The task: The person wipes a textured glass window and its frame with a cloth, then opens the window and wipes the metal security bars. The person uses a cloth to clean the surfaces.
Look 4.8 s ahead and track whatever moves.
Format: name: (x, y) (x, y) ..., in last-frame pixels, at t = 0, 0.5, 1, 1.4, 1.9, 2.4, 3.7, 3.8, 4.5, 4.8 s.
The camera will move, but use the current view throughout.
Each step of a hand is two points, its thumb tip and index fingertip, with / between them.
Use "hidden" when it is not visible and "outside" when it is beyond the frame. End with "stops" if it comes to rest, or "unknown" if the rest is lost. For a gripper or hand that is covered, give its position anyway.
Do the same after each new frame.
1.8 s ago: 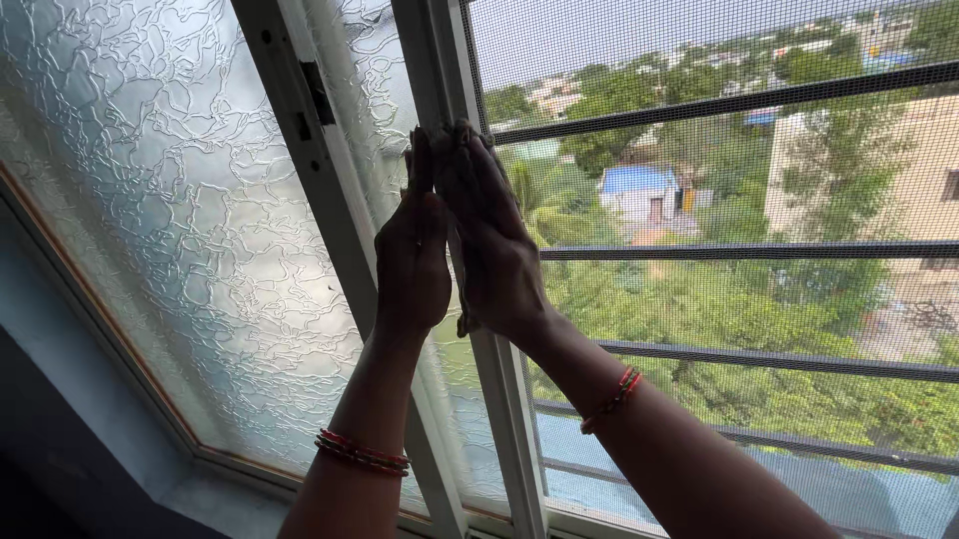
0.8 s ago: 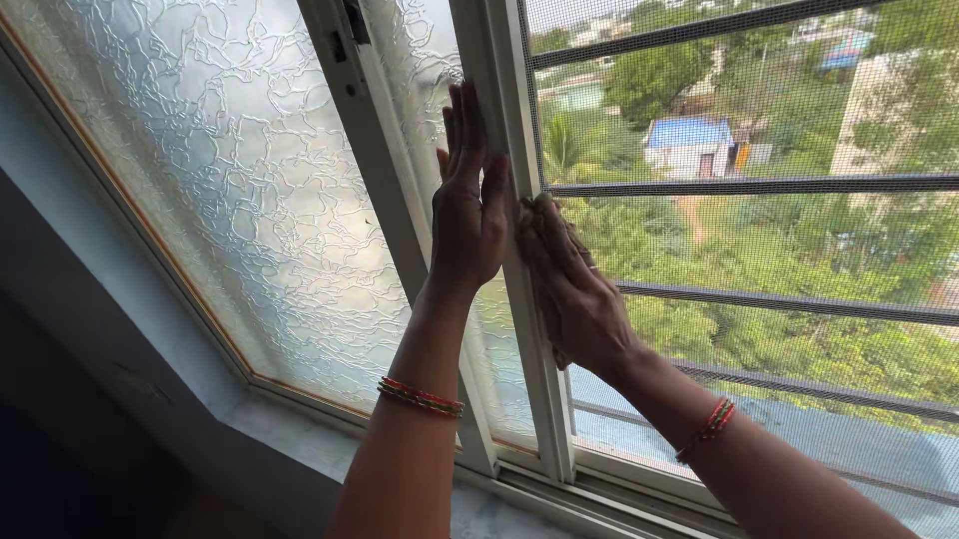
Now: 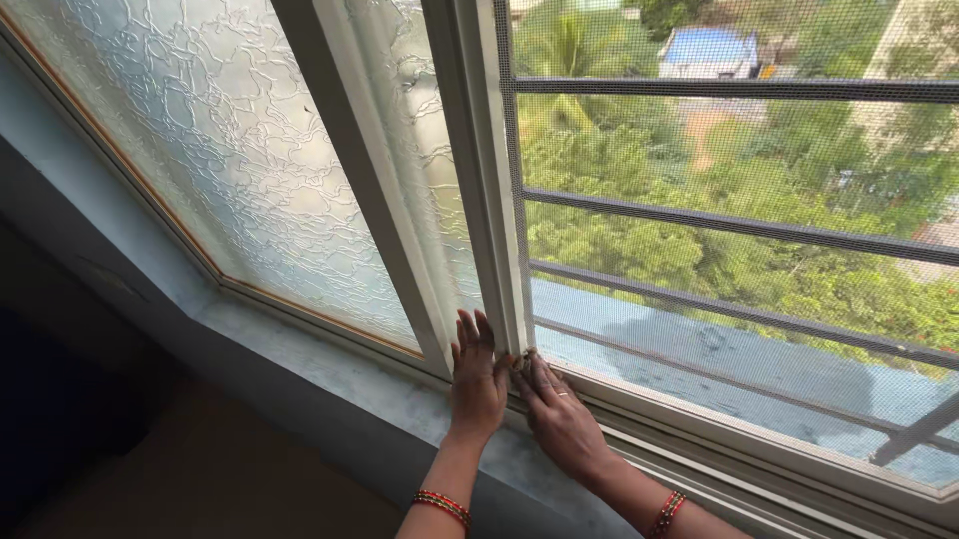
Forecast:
crumpled beige cleaning cloth: (526, 377) (537, 335) (553, 403) (489, 165) (513, 346) outside outside outside (520, 30) outside
sliding textured glass window panel: (468, 90) (468, 90) (468, 90) (468, 90) (468, 90) (468, 90) (468, 90) (468, 90) outside outside
left hand: (507, 355)/(479, 313) (487, 348)/(474, 301) (488, 368)/(486, 330) (460, 268)/(449, 219) (483, 149)/(444, 68) (495, 271)/(476, 218) (483, 118)/(443, 39) (444, 117)/(395, 33) outside outside
right hand: (535, 408)/(518, 370) (546, 350)/(530, 306) (547, 396)/(541, 386) (477, 190)/(457, 129) (536, 360)/(503, 332) outside unknown

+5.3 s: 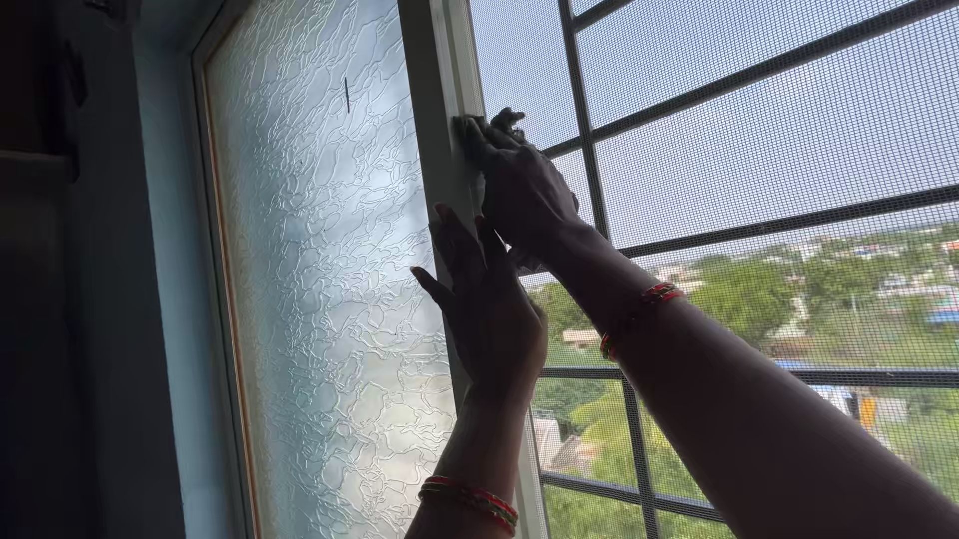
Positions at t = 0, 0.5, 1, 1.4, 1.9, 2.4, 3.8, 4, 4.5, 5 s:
crumpled beige cleaning cloth: (494, 157) (569, 366) (556, 300) (501, 225) (520, 385) outside outside outside (619, 458) outside
sliding textured glass window panel: (505, 382) (524, 483) stops
left hand: (509, 278)/(483, 215) (495, 266)/(475, 215) (483, 297)/(468, 234) (485, 308)/(467, 260) (482, 302)/(467, 253) (538, 473)/(500, 416) outside outside (571, 526)/(540, 463) (543, 533)/(547, 468)
right hand: (494, 163)/(457, 115) (559, 376)/(496, 353) (548, 258)/(514, 238) (480, 235)/(484, 182) (525, 416)/(514, 353) outside outside outside (618, 468)/(600, 423) outside

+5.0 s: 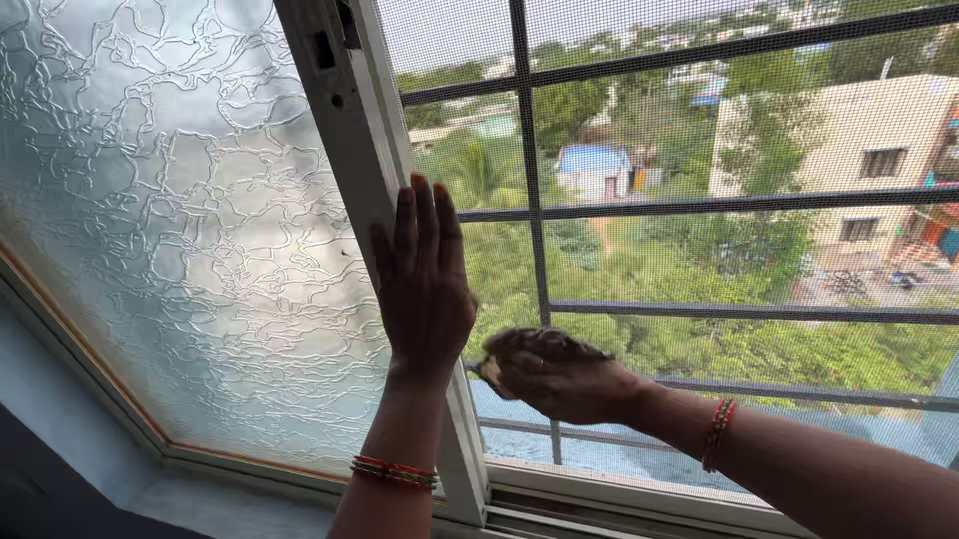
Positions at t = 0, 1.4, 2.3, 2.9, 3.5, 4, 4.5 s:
crumpled beige cleaning cloth: (532, 353) (715, 4) (787, 2) outside (598, 9) (684, 208) outside
left hand: (439, 255)/(439, 190) (435, 249)/(430, 190) (532, 173)/(494, 112) (512, 137)/(471, 82) (504, 145)/(489, 80) stops
right hand: (512, 387)/(502, 376) (689, 15)/outside (749, 77)/(734, 7) outside (597, 15)/outside (660, 118)/(648, 94) (495, 76)/outside

